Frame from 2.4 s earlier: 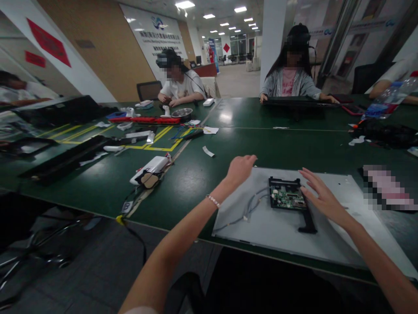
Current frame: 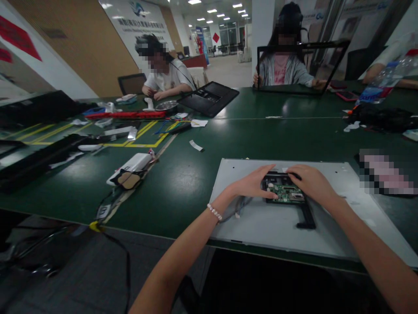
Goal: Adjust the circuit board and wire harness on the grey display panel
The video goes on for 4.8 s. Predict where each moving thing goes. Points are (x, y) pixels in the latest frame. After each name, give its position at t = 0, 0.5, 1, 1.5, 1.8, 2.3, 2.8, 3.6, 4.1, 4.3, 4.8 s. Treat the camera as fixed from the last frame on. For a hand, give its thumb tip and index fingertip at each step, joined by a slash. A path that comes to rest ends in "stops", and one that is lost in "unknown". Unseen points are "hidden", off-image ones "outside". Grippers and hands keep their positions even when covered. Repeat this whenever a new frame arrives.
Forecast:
green circuit board in black bracket: (283, 189) (285, 189) (285, 188) (286, 189) (293, 187) stops
grey wire harness: (240, 206) (240, 206) (240, 206) (240, 206) (240, 206) (249, 200) (243, 202) (255, 193) (257, 191) stops
long white tape strip: (197, 146) (197, 146) (192, 141) (224, 165) (256, 189) (249, 192) (248, 177) (248, 187) (255, 193) (256, 196) (253, 192)
left hand: (275, 199)/(279, 165) (259, 171)/(259, 151) (201, 146)/(201, 148) (227, 162)/(231, 161) (251, 196)/(258, 189) (248, 205)/(248, 186) (240, 206)/(239, 189) (252, 201)/(256, 194) (254, 200)/(255, 188) (253, 198)/(256, 186) (372, 244)/(368, 221)
right hand: (290, 174)/(285, 173) (292, 174)/(286, 173) (291, 174)/(286, 172) (291, 169)/(284, 162) (268, 198)/(255, 179) (265, 191)/(254, 189) (262, 198)/(249, 191) (258, 232)/(251, 209) (275, 243)/(265, 214) (339, 205)/(331, 186) (380, 198)/(374, 186)

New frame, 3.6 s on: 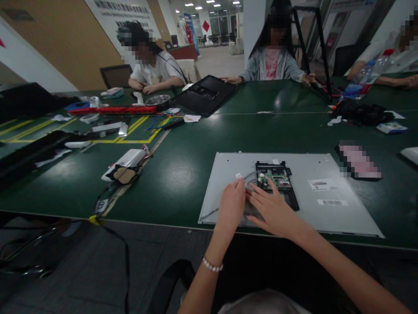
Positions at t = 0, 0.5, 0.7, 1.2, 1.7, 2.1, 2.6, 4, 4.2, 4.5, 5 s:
grey display panel: (280, 189) (280, 189) (280, 189) (280, 189) (257, 184) (232, 179) (213, 174) (204, 174) stops
green circuit board in black bracket: (275, 178) (275, 178) (275, 178) (275, 178) (253, 171) (226, 169) (206, 166) (187, 155) stops
grey wire harness: (246, 183) (247, 182) (247, 179) (247, 179) (212, 188) (187, 184) (168, 180) (156, 172) stops
short white tape strip: (276, 161) (276, 161) (276, 161) (276, 161) (255, 158) (233, 156) (216, 153) hidden hidden hidden hidden
long white tape strip: (239, 178) (246, 184) (247, 186) (243, 182) (223, 179) (198, 174) (179, 170) (158, 159) stops
left hand: (243, 190)/(247, 184) (245, 189)/(246, 179) (244, 188)/(246, 177) (338, 218)/(337, 200) (343, 225)/(323, 194) (309, 217)/(289, 190) (276, 208)/(261, 186) (200, 161)/(197, 154) (198, 154)/(195, 148) (196, 147)/(200, 147) (196, 143)/(199, 141)
right hand: (248, 216)/(242, 197) (262, 223)/(254, 200) (315, 189)/(310, 174) (349, 182)/(346, 173) (320, 185)/(317, 173) (284, 187)/(280, 173) (259, 186)/(254, 175) (243, 183)/(239, 172) stops

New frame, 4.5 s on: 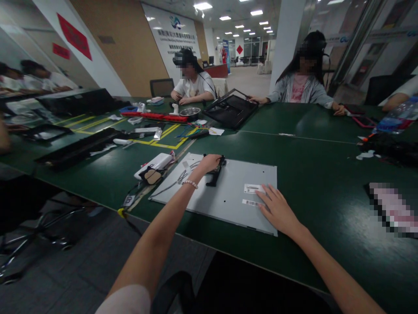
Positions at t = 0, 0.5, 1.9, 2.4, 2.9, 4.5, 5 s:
grey display panel: (223, 188) (223, 188) (223, 188) (225, 191) (251, 202) (295, 214) (295, 214)
green circuit board in black bracket: (212, 168) (212, 168) (212, 168) (212, 166) (232, 176) (287, 199) (288, 202)
grey wire harness: (181, 177) (181, 177) hidden (181, 177) (201, 187) (248, 213) (248, 213)
left hand: (219, 159)/(222, 159) (219, 155)/(222, 154) (200, 149)/(199, 147) (184, 164)/(186, 163) (194, 166)/(199, 163) (280, 213)/(280, 177) (280, 215)/(279, 179)
right hand: (260, 205)/(256, 192) (260, 204)/(256, 191) (260, 205)/(256, 192) (263, 209)/(266, 189) (311, 204)/(314, 190) (344, 224)/(347, 205) (339, 226)/(343, 206)

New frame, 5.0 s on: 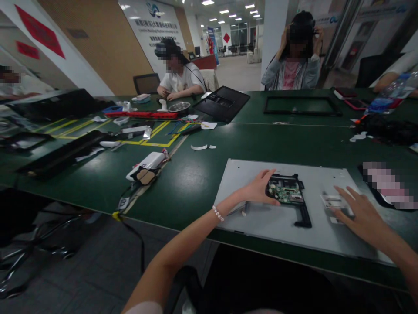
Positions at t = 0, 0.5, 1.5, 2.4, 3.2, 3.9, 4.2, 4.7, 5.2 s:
short white tape strip: (212, 147) (212, 147) (212, 147) (212, 147) (212, 147) (212, 147) (238, 154) (289, 169) (287, 171)
long white tape strip: (199, 147) (199, 147) hidden (237, 164) stops
left hand: (277, 203)/(274, 168) (217, 147)/(210, 144) (216, 147)/(217, 149) (250, 178)/(250, 172) (277, 209)/(280, 171) (246, 185)/(251, 180) (252, 176)/(252, 178) (286, 172)/(291, 169) (275, 204)/(284, 165)
right hand: (334, 208)/(337, 188) (319, 198)/(322, 180) (319, 196)/(319, 180) (309, 182)/(305, 169) (300, 203)/(298, 174) (313, 189)/(306, 173) (311, 187)/(306, 171) (291, 170)/(284, 162) (296, 173)/(289, 172)

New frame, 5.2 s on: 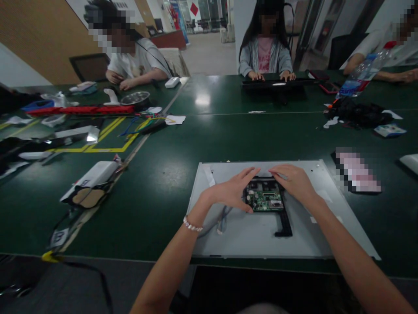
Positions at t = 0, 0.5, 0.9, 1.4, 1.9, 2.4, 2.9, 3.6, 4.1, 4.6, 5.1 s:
grey wire harness: (221, 219) (221, 219) (221, 219) (221, 219) (221, 219) (221, 219) (223, 219) (238, 203) (238, 205) (241, 203) (209, 241)
long white tape strip: (210, 175) (210, 175) (210, 175) (211, 176) (211, 177) (232, 204) (230, 204) (231, 199) (231, 198) (233, 198) (232, 202)
left hand: (252, 215)/(260, 168) (252, 215)/(259, 171) (252, 215)/(260, 171) (223, 176)/(226, 156) (207, 170)/(214, 168) (224, 190)/(229, 189) (226, 196)/(233, 193) (232, 213)/(239, 205) (233, 211)/(237, 199) (236, 210)/(236, 197) (250, 205)/(250, 196)
right hand: (273, 175)/(266, 174) (271, 179)/(264, 180) (271, 179)/(264, 180) (274, 175)/(267, 176) (274, 174)/(268, 173) (260, 209)/(248, 197) (238, 221)/(232, 221) (242, 222)/(236, 222) (243, 223)/(236, 221) (234, 264)/(235, 229) (349, 203)/(342, 190)

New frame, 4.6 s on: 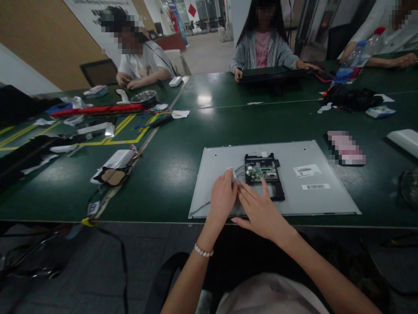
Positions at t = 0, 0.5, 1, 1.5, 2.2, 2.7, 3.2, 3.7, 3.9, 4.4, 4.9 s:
grey display panel: (265, 177) (265, 177) (257, 177) (236, 177) (215, 175) (198, 171) (187, 170) stops
green circuit board in black bracket: (261, 170) (261, 170) (256, 170) (233, 170) (206, 168) (188, 164) (174, 162) (165, 155) stops
grey wire harness: (238, 174) (211, 202) (219, 187) (197, 186) (168, 186) (152, 180) (141, 177) (137, 172) stops
short white tape strip: (264, 154) (264, 154) (260, 155) (240, 156) (218, 155) (202, 152) (191, 150) hidden hidden hidden hidden
long white tape strip: (232, 173) (230, 174) (227, 175) (205, 174) (183, 180) (167, 172) (156, 172) (152, 169) (152, 169) (152, 169) hidden
left hand: (234, 182)/(234, 172) (245, 175)/(246, 168) (327, 202)/(322, 182) (305, 199)/(297, 178) (272, 199)/(262, 176) (247, 194)/(242, 174) (200, 175)/(197, 162) (189, 164)/(191, 155) (187, 161)/(188, 152) (185, 158)/(186, 150) (163, 167)/(164, 158)
right hand: (232, 218)/(232, 193) (330, 170)/(327, 162) (318, 172)/(316, 161) (298, 177)/(290, 166) (266, 186)/(259, 172) (243, 181)/(239, 168) (229, 181)/(226, 168) stops

